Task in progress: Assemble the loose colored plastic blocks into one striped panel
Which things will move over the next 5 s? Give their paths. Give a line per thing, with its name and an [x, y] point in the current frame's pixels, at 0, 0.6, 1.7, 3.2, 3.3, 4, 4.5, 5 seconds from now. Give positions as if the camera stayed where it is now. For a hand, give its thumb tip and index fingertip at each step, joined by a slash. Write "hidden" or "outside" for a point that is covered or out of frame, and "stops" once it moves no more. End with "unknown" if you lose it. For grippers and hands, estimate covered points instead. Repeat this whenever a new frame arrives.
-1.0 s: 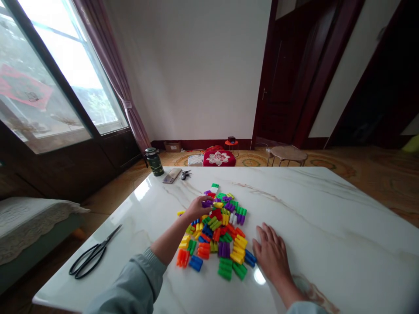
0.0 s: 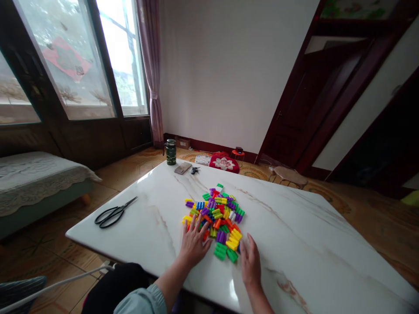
yellow block: hidden hidden hidden [231, 206] [235, 225] [220, 279] [230, 209] [229, 211]
lime green block: hidden hidden hidden [226, 200] [228, 220] [208, 285] [216, 212] hidden
left hand: [209, 238]/[210, 222] [216, 251]/[218, 226] [213, 248]/[217, 227] [215, 246]/[216, 223] [214, 243]/[214, 221] [209, 276]/[213, 278] [219, 213]/[224, 210] [217, 257]/[218, 229]
right hand: [243, 243]/[248, 233] [237, 213]/[238, 208] [219, 194]/[215, 189] [226, 203]/[226, 203] [229, 219]/[229, 218] [215, 274]/[214, 276] [235, 214]/[232, 202] [233, 242]/[244, 226]

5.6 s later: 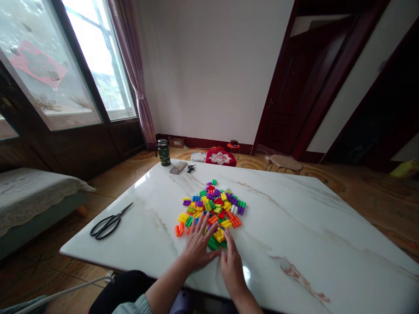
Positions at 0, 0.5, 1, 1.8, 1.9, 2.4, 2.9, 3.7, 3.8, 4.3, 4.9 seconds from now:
left hand: [217, 251]/[219, 225] [219, 252]/[219, 224] [220, 253]/[219, 223] [212, 235]/[218, 223] [212, 235]/[218, 223] [219, 251]/[218, 224] stops
right hand: [227, 251]/[225, 231] [226, 204]/[227, 197] [229, 196]/[226, 194] unknown

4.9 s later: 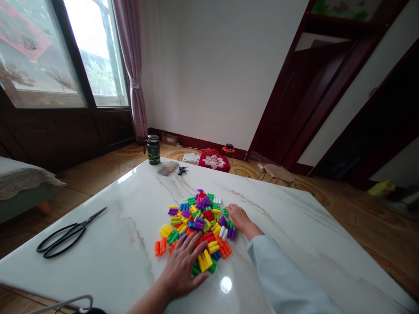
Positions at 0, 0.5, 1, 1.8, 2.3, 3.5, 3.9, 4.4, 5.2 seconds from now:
green block: [225, 213] [224, 215] [237, 209] [228, 209] stops
green block: [231, 225] [231, 225] [231, 225] [231, 225] [233, 228] [236, 210] [229, 208] [231, 209] [235, 210]
right hand: [231, 215]/[225, 212] [228, 212]/[223, 212] [235, 208]/[235, 207] [238, 216]/[230, 210] [238, 233]/[230, 225] [234, 211]/[233, 203] [227, 212]/[224, 207] [230, 208]/[228, 208] [233, 213]/[232, 204]

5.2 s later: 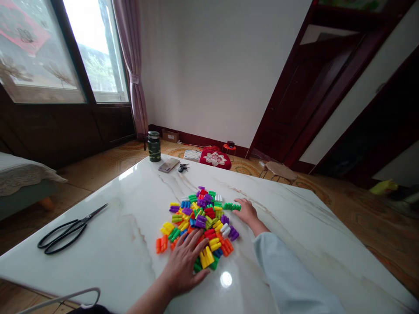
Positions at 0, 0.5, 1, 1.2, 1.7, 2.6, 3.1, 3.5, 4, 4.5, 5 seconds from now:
left hand: [206, 270]/[209, 241] [205, 270]/[209, 240] [205, 270]/[209, 240] [205, 269]/[209, 240] [205, 266]/[208, 238] [204, 263]/[207, 240] [204, 264]/[207, 245] [203, 266]/[208, 245] [210, 200]/[213, 192] [200, 196]/[199, 194] [203, 199]/[206, 197]
right hand: [234, 210]/[234, 202] [229, 205]/[229, 205] [232, 202]/[233, 199] [234, 213]/[235, 208] [212, 235]/[219, 223] [222, 237]/[226, 222] [231, 254]/[233, 236] stops

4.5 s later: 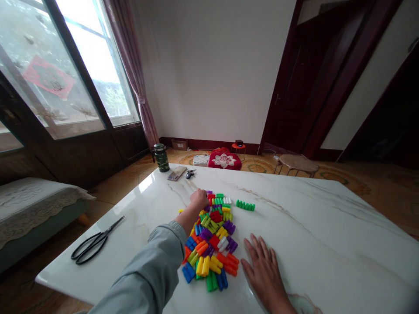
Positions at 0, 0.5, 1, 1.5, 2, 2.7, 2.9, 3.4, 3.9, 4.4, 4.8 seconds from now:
green block: hidden hidden hidden hidden hidden hidden [224, 207] [214, 201] [247, 223] stops
left hand: [208, 201]/[207, 199] [209, 204]/[213, 201] [222, 219]/[225, 216] [227, 221]/[233, 220] [210, 227]/[215, 222] [200, 254]/[197, 235] stops
right hand: [244, 260]/[244, 241] [244, 259]/[244, 241] [244, 259]/[244, 240] [245, 259]/[244, 241] [245, 259]/[245, 241] [244, 244]/[242, 239] [229, 214]/[226, 211] [218, 204]/[217, 202] [251, 219]/[253, 218] [247, 223]/[249, 221] [248, 224]/[249, 221]

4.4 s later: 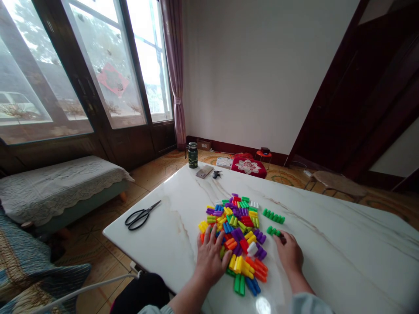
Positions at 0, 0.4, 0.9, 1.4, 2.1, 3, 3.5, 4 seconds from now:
green block: [274, 231] [273, 232] [274, 232] [273, 231] [267, 219] [263, 214] stops
right hand: [276, 234]/[277, 233] [276, 235]/[277, 233] [276, 235]/[277, 233] [277, 235]/[277, 232] [271, 222]/[272, 221] [266, 224]/[262, 218] [262, 216]/[258, 214] unknown

